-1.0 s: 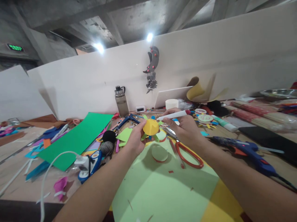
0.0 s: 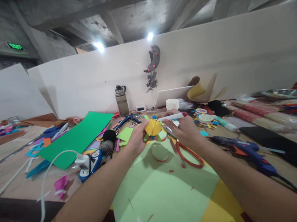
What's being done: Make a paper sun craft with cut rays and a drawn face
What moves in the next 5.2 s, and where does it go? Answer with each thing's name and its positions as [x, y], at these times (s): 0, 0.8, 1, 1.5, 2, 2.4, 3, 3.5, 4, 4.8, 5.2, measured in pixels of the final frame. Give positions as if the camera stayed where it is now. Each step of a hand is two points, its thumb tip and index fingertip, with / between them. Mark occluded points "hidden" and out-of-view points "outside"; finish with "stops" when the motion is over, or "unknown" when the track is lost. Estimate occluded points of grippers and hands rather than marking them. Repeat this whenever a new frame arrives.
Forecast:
yellow paper sun craft: [153, 127] [152, 127] [152, 126] [150, 125] [150, 125] [149, 124] stops
left hand: [150, 121]/[152, 121] [149, 120]/[150, 121] [148, 120]/[150, 121] [146, 119]/[148, 120] [145, 118]/[146, 119] [144, 118]/[146, 118] [144, 119]/[145, 118] [144, 118]/[145, 118] [143, 118]/[145, 118] [140, 118]/[146, 117] [143, 119]/[146, 118]
right hand: [164, 119]/[162, 119] [164, 119]/[163, 119] [164, 119]/[163, 120] [163, 120]/[162, 121] [162, 121]/[161, 121] [163, 121]/[161, 121] [161, 122]/[160, 123] stops

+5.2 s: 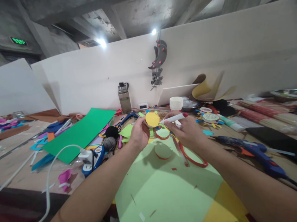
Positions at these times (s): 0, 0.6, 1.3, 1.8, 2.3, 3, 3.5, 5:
right hand: [165, 121]/[164, 121] [165, 121]/[164, 122] [169, 116]/[168, 117] [168, 118]/[167, 118] [168, 118]/[167, 119] [167, 120]/[166, 120] stops

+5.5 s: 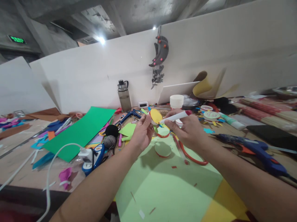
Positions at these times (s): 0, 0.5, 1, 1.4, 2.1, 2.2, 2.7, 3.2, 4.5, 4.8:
yellow paper sun craft: [156, 116] [157, 117] [158, 118] [160, 118] [161, 119] [161, 119] [162, 121] stops
left hand: [151, 114]/[151, 114] [152, 115]/[153, 116] [154, 116]/[156, 115] [156, 117]/[158, 116] [157, 119]/[159, 118] [158, 119]/[159, 118] [159, 120]/[160, 118] [159, 120]/[161, 118] [159, 120]/[161, 119] [156, 119]/[162, 118]

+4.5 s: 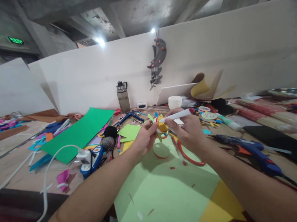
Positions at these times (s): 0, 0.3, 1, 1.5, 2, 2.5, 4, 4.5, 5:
white marker with red end: [178, 115] [177, 116] [176, 116] [174, 117] [176, 115] [178, 113] [180, 111] [180, 111] [183, 110]
left hand: [157, 122]/[159, 120] [154, 120]/[161, 120] [157, 123]/[162, 121] [159, 123]/[162, 122] [159, 124]/[162, 122] [160, 124]/[161, 123] [159, 124]/[161, 121] [158, 124]/[159, 120] [151, 122]/[153, 119]
right hand: [166, 119]/[166, 120] [165, 119]/[165, 120] [164, 120]/[164, 120] [164, 120]/[164, 120] [166, 118]/[166, 120] [167, 117]/[167, 117] [170, 113]/[170, 114] [171, 113]/[170, 113] [171, 110]/[170, 108]

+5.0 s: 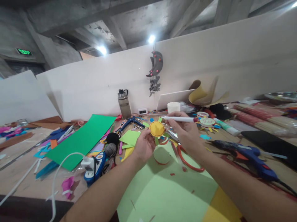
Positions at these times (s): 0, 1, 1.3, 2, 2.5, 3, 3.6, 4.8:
yellow paper sun craft: [157, 129] [151, 128] [146, 124] [150, 125] [150, 128] [148, 126] [150, 128] [147, 124]
white marker with red end: [180, 119] [165, 132] [166, 131] [171, 127] [170, 129] [176, 120] [172, 124] [165, 126]
left hand: [151, 129]/[153, 126] [145, 127]/[147, 124] [141, 123]/[144, 120] [146, 123]/[148, 121] [145, 126]/[148, 122] [144, 124]/[149, 121] [146, 125]/[152, 122] [143, 122]/[149, 118]
right hand: [169, 119]/[169, 117] [157, 134]/[155, 133] [157, 133]/[155, 133] [161, 129]/[158, 128] [160, 131]/[157, 128] [167, 122]/[165, 117] [164, 123]/[164, 123] [185, 124]/[183, 122]

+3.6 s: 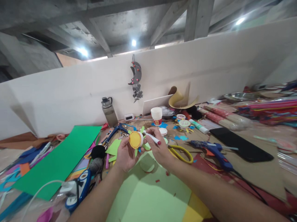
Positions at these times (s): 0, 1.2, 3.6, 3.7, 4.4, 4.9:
yellow paper sun craft: [135, 140] [132, 136] [134, 137] [135, 137] [125, 132] [131, 135]
white marker with red end: [152, 138] [146, 141] [146, 141] [146, 141] [137, 135] [149, 131]
small round tub with printed lid: [184, 123] [184, 123] [184, 123] [179, 129] [174, 133] [174, 133]
left hand: [131, 137]/[137, 133] [128, 135]/[133, 129] [130, 136]/[135, 130] [130, 136]/[135, 130] [120, 132]/[125, 124] [125, 134]/[131, 127]
right hand: [147, 135]/[147, 134] [166, 132]/[165, 130] [195, 126]/[198, 124] [176, 131]/[178, 128] [138, 149]/[133, 130] [146, 130]/[141, 128]

